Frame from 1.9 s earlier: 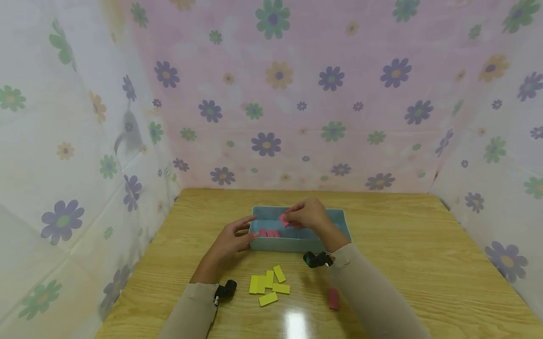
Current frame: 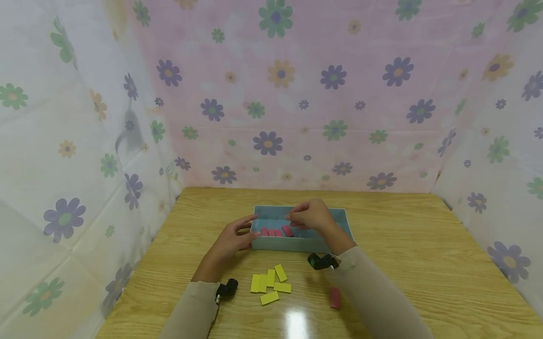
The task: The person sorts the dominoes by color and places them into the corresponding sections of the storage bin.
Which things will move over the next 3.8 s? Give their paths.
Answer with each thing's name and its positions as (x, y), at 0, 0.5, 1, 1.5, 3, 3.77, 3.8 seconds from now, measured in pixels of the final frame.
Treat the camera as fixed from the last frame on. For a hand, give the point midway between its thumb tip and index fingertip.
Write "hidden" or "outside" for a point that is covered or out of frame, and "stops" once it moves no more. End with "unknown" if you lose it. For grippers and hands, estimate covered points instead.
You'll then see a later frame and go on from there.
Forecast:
right hand: (292, 216) (303, 219) (314, 227) (324, 237) (355, 276) (345, 277) (345, 277)

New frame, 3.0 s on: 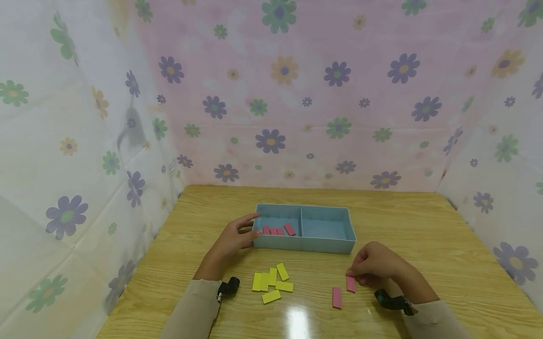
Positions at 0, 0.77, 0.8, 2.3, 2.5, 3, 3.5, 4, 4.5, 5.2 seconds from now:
pink domino: (351, 282) (346, 282) (346, 282) (345, 273) (344, 273) (342, 272) (343, 261) (340, 246) (330, 232) (317, 220)
right hand: (358, 276) (348, 277) (347, 277) (351, 278) (350, 276) (346, 271) (351, 261) (347, 243) (335, 228) (322, 217)

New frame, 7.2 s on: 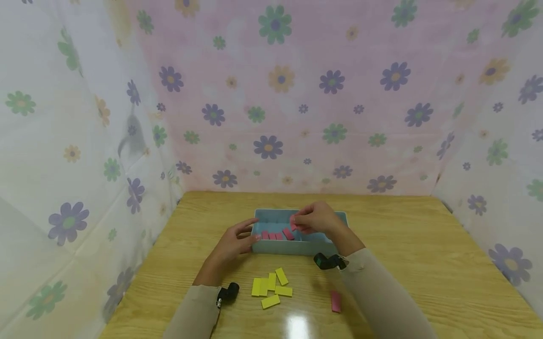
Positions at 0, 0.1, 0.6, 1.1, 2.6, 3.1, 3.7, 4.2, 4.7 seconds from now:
pink domino: (294, 223) (293, 223) (294, 224) (294, 227) (288, 233) stops
right hand: (298, 220) (298, 220) (298, 222) (297, 224) (301, 222) (310, 225) (321, 237) (333, 253) (353, 293)

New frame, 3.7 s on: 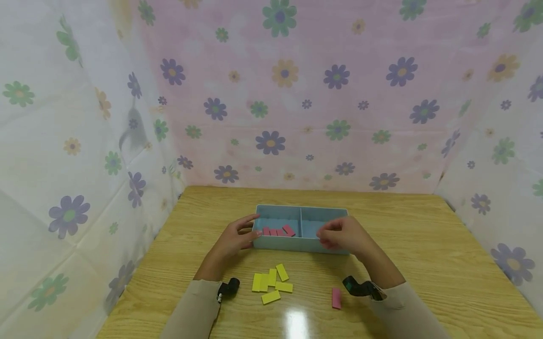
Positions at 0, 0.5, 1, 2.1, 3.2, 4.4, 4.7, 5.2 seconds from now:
pink domino: (336, 298) (336, 298) (336, 298) (336, 282) (334, 278) (335, 275) (335, 270) (332, 259)
right hand: (323, 234) (335, 251) (354, 291) (339, 279) (340, 280) (341, 275) (341, 269) (337, 259)

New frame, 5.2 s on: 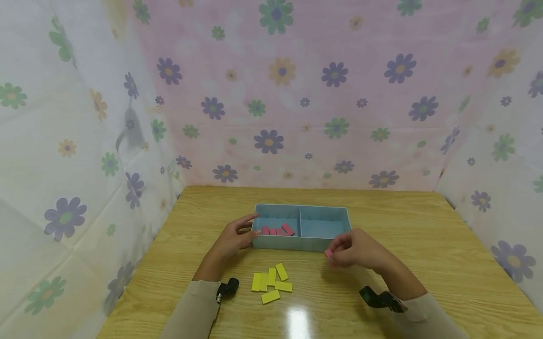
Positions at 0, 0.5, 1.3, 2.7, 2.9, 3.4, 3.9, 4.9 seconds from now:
pink domino: (331, 258) (329, 247) (320, 231) (301, 219) (299, 218) (295, 218) (291, 219) (290, 220)
right hand: (336, 258) (335, 247) (325, 227) (306, 217) (303, 217) (299, 216) (295, 218) (293, 220)

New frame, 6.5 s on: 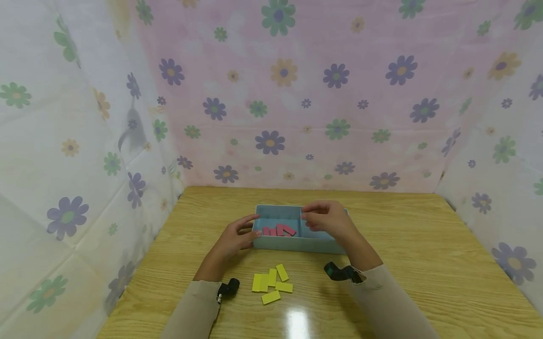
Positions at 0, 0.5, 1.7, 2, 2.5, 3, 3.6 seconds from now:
right hand: (308, 213) (326, 212) (353, 219) stops

